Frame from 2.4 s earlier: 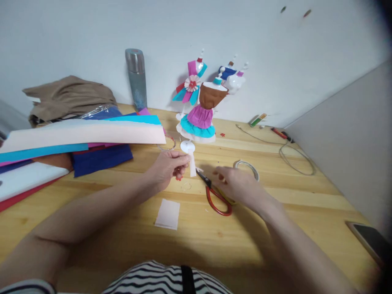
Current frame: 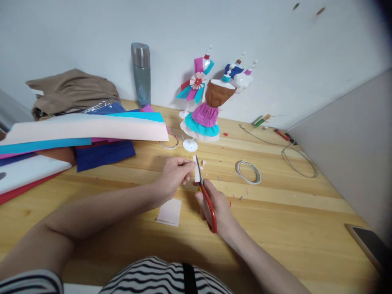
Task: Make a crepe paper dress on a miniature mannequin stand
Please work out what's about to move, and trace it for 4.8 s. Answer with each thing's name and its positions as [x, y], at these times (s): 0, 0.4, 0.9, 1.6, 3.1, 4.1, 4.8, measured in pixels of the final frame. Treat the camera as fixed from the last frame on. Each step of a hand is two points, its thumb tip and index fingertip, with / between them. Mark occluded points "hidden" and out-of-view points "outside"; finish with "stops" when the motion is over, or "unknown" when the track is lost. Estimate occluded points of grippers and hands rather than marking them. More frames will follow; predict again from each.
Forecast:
scissors with red and yellow handles: [204, 191] [205, 189] [207, 190] [219, 197] stops
narrow pale pink paper strip: [197, 169] [196, 169] [198, 171] [197, 162] [213, 122] [213, 115] [235, 130]
left hand: [196, 164]/[194, 172] [195, 164]/[192, 172] [198, 167]/[194, 175] [196, 154]/[189, 163] [193, 127]/[191, 127] [204, 118]/[201, 117] [217, 129]/[212, 134]
right hand: [192, 190]/[192, 189] [195, 188]/[193, 189] [200, 190]/[197, 193] [223, 201]/[217, 186] [234, 119]/[239, 114] [221, 124]/[219, 110] [219, 131]/[218, 129]

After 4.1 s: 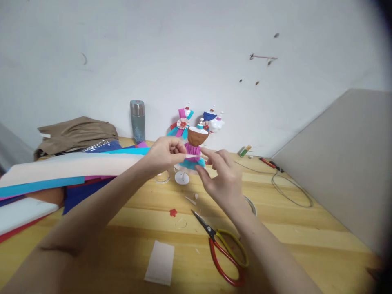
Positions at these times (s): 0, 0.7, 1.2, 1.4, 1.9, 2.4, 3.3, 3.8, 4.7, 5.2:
narrow pale pink paper strip: [194, 156] [212, 169] [196, 158] [194, 151] [193, 146] [193, 146] [193, 147] [192, 150] [184, 160] [188, 162]
mannequin in brown, magenta and turquoise dress: [192, 150] [192, 150] [192, 150] [192, 150] [192, 150] [192, 150] [191, 153] [190, 156] [184, 166] [186, 168]
left hand: [186, 159]/[184, 158] [197, 168]/[194, 172] [187, 158]/[186, 159] [185, 148]/[185, 151] [184, 144]/[183, 147] [185, 143]/[181, 146] [185, 143]/[186, 143] [187, 145]/[189, 145] [193, 146]/[182, 142] unknown
right hand: [201, 162]/[198, 152] [198, 170]/[199, 168] [200, 160]/[201, 159] [200, 154]/[204, 157] [200, 148]/[205, 150] [199, 147]/[204, 148] [197, 146]/[201, 146] [194, 149]/[198, 145] [183, 159]/[187, 147] [184, 161]/[191, 150]

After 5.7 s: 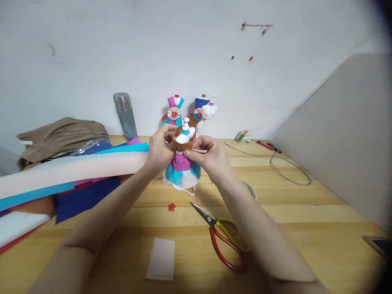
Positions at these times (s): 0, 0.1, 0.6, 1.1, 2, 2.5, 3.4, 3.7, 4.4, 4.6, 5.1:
left hand: [185, 141]/[181, 132] [184, 140]/[183, 137] [189, 155]/[187, 147] [185, 151]/[185, 145] [185, 150]/[186, 149] [184, 150]/[186, 155] [185, 147]/[189, 144] [182, 145]/[188, 145] [183, 148]/[183, 144] [184, 150]/[182, 148] [186, 152]/[178, 150]
right hand: [182, 153]/[193, 152] [184, 152]/[193, 153] [188, 150]/[195, 153] [194, 146]/[196, 152] [191, 151]/[186, 155] [190, 159]/[180, 155] [198, 150]/[195, 152] [198, 151]/[195, 153] [195, 153]/[187, 155] [192, 154]/[186, 158] [183, 156]/[192, 160]

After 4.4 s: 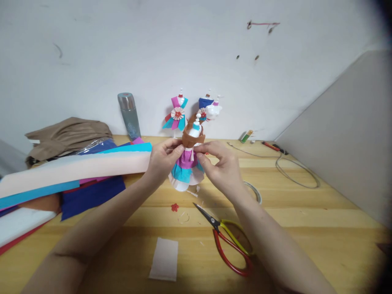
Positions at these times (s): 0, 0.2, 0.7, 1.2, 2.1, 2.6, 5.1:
left hand: [187, 148]/[187, 144] [189, 150]/[186, 148] [190, 152]/[182, 150] [186, 152]/[179, 151] [184, 152]/[182, 153] [171, 142]/[168, 143] [142, 165]/[145, 162]
right hand: [200, 153]/[192, 155] [197, 154]/[190, 158] [188, 156]/[196, 160] [195, 151]/[190, 148] [195, 149]/[194, 143] [206, 163]/[207, 168] unknown

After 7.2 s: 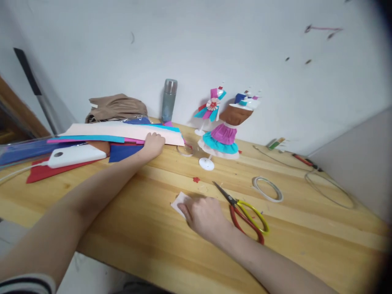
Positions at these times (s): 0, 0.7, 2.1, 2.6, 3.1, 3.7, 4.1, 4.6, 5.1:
small pale pink paper rectangle: [180, 203] [179, 202] [200, 164] [193, 190] stops
left hand: [159, 144]/[160, 144] [155, 127]/[154, 132] [159, 141]/[158, 139] [158, 141]/[158, 139] [156, 141]/[158, 140] [156, 142]/[159, 141] [159, 141]/[162, 138] [188, 171]/[190, 176] [193, 180]/[191, 180]
right hand: [181, 203]/[189, 212] [181, 203]/[189, 210] [198, 182]/[196, 184] [205, 173]/[212, 181] [205, 178]/[201, 179] [201, 178]/[195, 174] [201, 176]/[195, 176] [196, 181]/[195, 185] [198, 179]/[196, 182]

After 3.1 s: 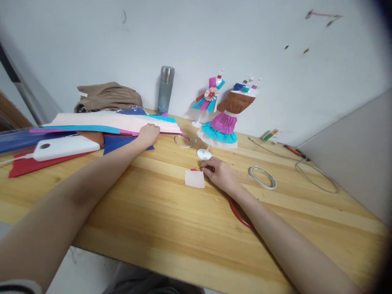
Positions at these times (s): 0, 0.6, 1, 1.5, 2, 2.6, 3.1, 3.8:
small red paper flower: [194, 170] [194, 170] [194, 170] [191, 173] [195, 171] [200, 161] [187, 168] [189, 166]
left hand: [153, 133]/[156, 132] [154, 134]/[156, 133] [157, 132]/[159, 130] [188, 162]/[189, 167] [193, 171]/[191, 170] [198, 167]/[201, 163] [193, 152]/[193, 159] [191, 144]/[188, 153]
right hand: [204, 168]/[200, 169] [200, 168]/[194, 165] [200, 167]/[195, 167] [196, 171]/[195, 176] [198, 169]/[195, 172] [199, 165]/[203, 170] [199, 167]/[195, 171] [242, 140]/[231, 150]

